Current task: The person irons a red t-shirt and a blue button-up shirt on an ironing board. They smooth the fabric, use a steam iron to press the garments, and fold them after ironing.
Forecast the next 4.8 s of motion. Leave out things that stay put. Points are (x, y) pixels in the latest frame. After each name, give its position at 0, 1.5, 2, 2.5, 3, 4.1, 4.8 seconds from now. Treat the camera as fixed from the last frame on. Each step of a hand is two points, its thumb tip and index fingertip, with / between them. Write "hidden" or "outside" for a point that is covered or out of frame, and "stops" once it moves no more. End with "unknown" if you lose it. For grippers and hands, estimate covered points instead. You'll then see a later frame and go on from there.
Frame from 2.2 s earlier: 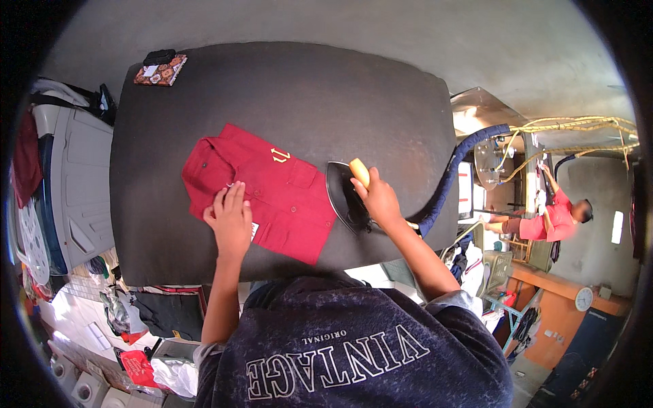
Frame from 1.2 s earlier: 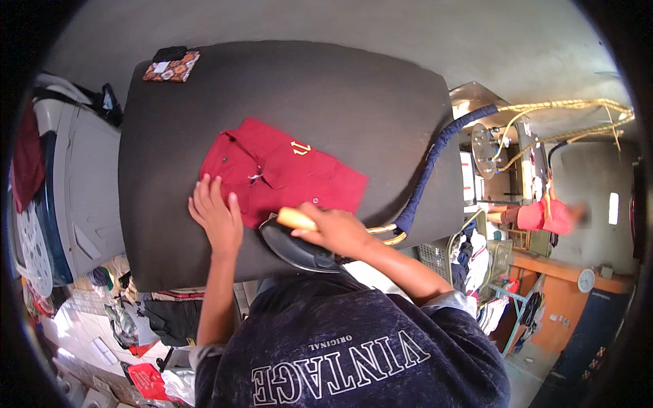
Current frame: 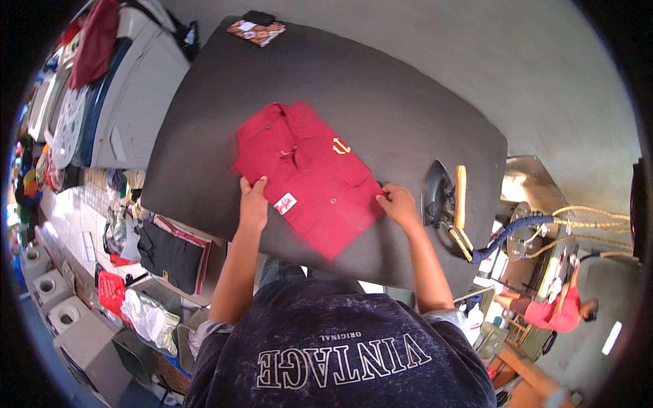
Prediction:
red collared shirt: (306, 178) (172, 254) (169, 256) (170, 254) (170, 254) hidden hidden
left hand: (265, 180)/(258, 169) (155, 271)/(158, 269) (155, 274)/(156, 271) (169, 282)/(175, 282) (226, 346)/(235, 340) (429, 349)/(434, 347) (461, 361)/(465, 358)
right hand: (378, 199)/(384, 191) (202, 244)/(208, 241) (203, 247)/(205, 243) (250, 254)/(254, 249) (329, 332)/(330, 332) (384, 328)/(383, 325) (426, 301)/(428, 297)

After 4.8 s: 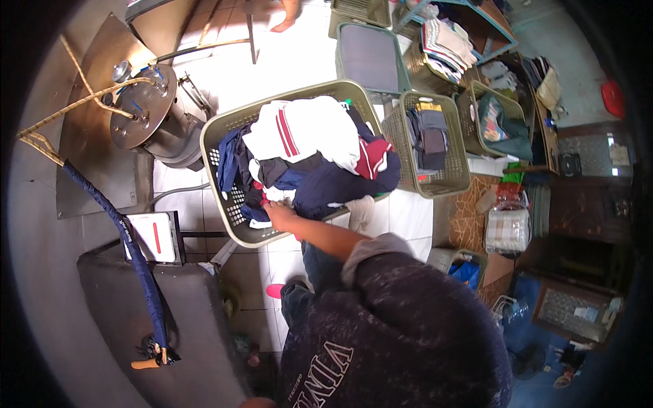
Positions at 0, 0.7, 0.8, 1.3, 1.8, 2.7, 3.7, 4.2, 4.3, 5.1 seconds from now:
blue striped garment: (230, 163) (254, 282) (266, 298) (245, 288) (273, 315) (277, 312) (285, 299) (283, 285) stops
black garment with white lettering: (337, 184) (337, 184) (337, 184) (337, 184) (337, 184) (326, 151) (255, 167) stops
green garment: (347, 104) (347, 104) (347, 104) (347, 104) (347, 104) (347, 104) (340, 155) (348, 173) stops
dark patterned garment: hidden hidden hidden hidden hidden hidden (321, 127) (310, 136) (316, 127) (333, 145)
left hand: (272, 338)/(268, 326) (243, 253)/(266, 247) (262, 238)/(271, 237) (265, 401)/(255, 378) (283, 366)/(276, 362) (271, 347)/(263, 349) (270, 333)/(259, 337) (274, 322)/(264, 330) (272, 320)/(261, 326) (269, 309)/(260, 310)
right hand: (270, 220)/(267, 212) (285, 317)/(272, 318) (286, 343)/(287, 339) (238, 255)/(233, 234) (304, 168)/(306, 143) (313, 165)/(334, 143) (288, 187)/(294, 180) (313, 137)/(317, 141) (321, 124)/(323, 122) (332, 169)/(330, 145)

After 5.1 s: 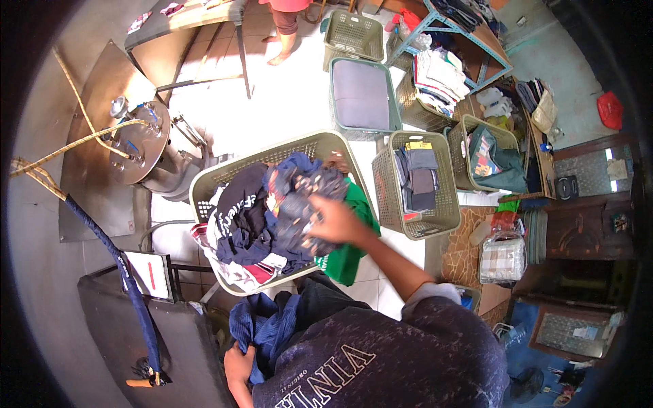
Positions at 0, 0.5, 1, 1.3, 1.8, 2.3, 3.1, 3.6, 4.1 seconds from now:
blue striped garment: (262, 326) (263, 330) (262, 327) (259, 327) (248, 334) (236, 322) (255, 261) (262, 256) (239, 264)
dark patterned garment: (308, 209) (274, 233) (274, 233) (274, 233) (274, 233) (274, 233) (274, 233) hidden hidden
brown batik garment: (335, 163) (310, 163) (340, 147) (384, 115) (450, 145) (352, 210) stops
navy button-up shirt with patches: (294, 168) (294, 168) (294, 168) (294, 168) (294, 168) (284, 170) (290, 136) (428, 203) (578, 159)
left hand: (252, 348)/(244, 347) (257, 352)/(247, 353) (255, 348)/(246, 348) (252, 344)/(241, 338) (245, 349)/(239, 344) (243, 346)/(237, 343) (234, 250)/(235, 243) (263, 261)/(246, 264) (289, 191)/(276, 162)
right hand: (309, 229)/(309, 204) (317, 160)/(324, 154) (335, 152)/(332, 144) (429, 86)/(414, 93) unknown

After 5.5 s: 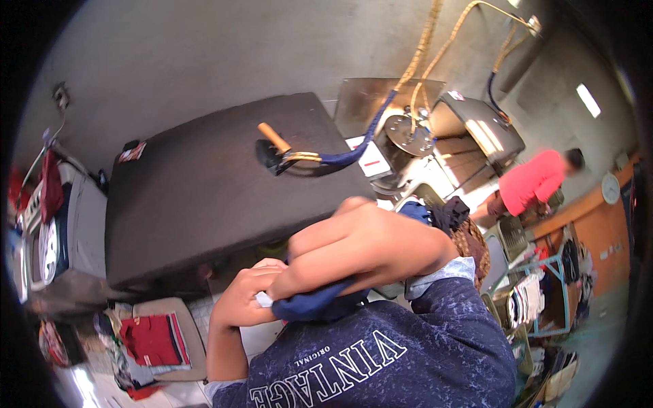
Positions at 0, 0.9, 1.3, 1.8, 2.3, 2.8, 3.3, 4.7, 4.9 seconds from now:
steam iron with wooden handle: (274, 151) (274, 151) (281, 154) (238, 180) (178, 183) (247, 171) (272, 151) stops
navy button-up shirt with patches: (316, 303) (203, 209) (203, 204) (195, 208) (188, 214) (201, 211) (201, 202) (189, 218) (197, 216)
left hand: (290, 311)/(292, 288) (191, 188)/(185, 175) (174, 198)/(170, 187) (151, 222)/(150, 216) (151, 222)/(152, 219) (150, 220)/(149, 216) (153, 214)/(150, 214) (203, 229)/(206, 229) (204, 225)/(206, 225)
right hand: (317, 301)/(284, 292) (236, 191)/(234, 171) (281, 143)/(290, 133) (230, 173)/(243, 166) (164, 180)/(175, 173) (242, 165)/(255, 158) (277, 209)/(282, 205) (209, 226)/(211, 226) (208, 225)/(210, 225)

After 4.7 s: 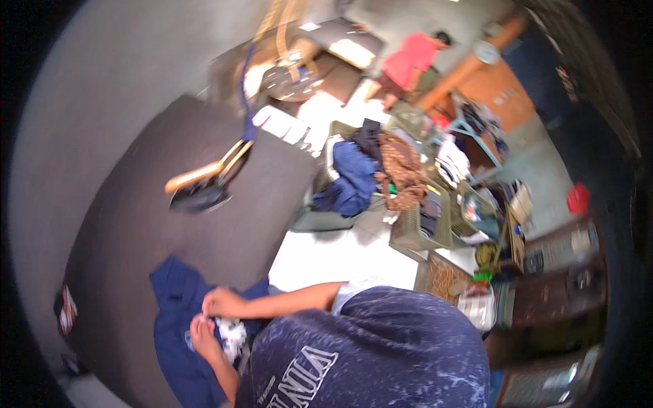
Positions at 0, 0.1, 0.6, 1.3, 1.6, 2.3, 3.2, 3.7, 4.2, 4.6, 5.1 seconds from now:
navy button-up shirt with patches: (199, 326) (199, 316) (196, 335) (198, 336) (210, 359) outside (193, 383) (153, 308) (158, 306) stops
left hand: (204, 318)/(204, 314) (200, 314)/(200, 311) (206, 316)/(202, 313) (168, 368)/(159, 368) outside unknown
right hand: (210, 311)/(210, 309) (208, 310)/(208, 309) (208, 313)/(212, 309) (230, 309)/(226, 299) (233, 287)/(234, 281) (316, 278)/(285, 268) (165, 82)/(180, 90) (226, 314)/(220, 307) (159, 295)/(158, 290) (158, 291)/(156, 290) (160, 297)/(158, 297)

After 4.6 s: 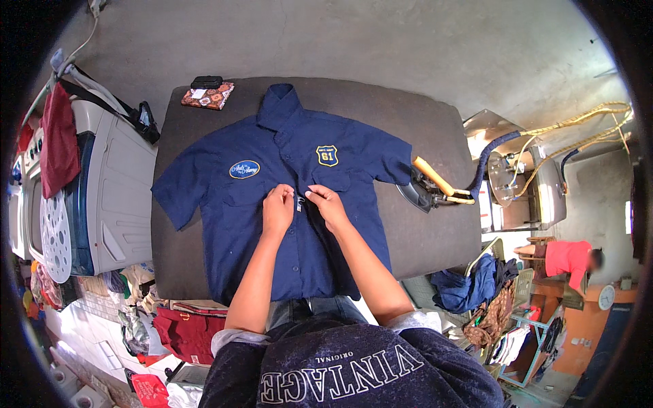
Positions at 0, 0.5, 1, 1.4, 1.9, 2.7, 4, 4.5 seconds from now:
navy button-up shirt with patches: (291, 199) (289, 202) (290, 202) (291, 201) (289, 201) (306, 194) (294, 205) (295, 208)
left hand: (289, 193)/(290, 191) (288, 197)/(290, 195) (288, 197)/(287, 197) (286, 198)/(284, 197) (282, 200)/(277, 193) (273, 229)/(275, 222) (290, 233)/(290, 232) (289, 235)/(289, 229)
right hand: (306, 194)/(304, 191) (302, 198)/(298, 196) (292, 203)/(296, 200) (293, 197)/(294, 196) (292, 198)/(292, 196) (296, 224)/(297, 218) (296, 237)/(298, 237) (298, 233)/(296, 233)

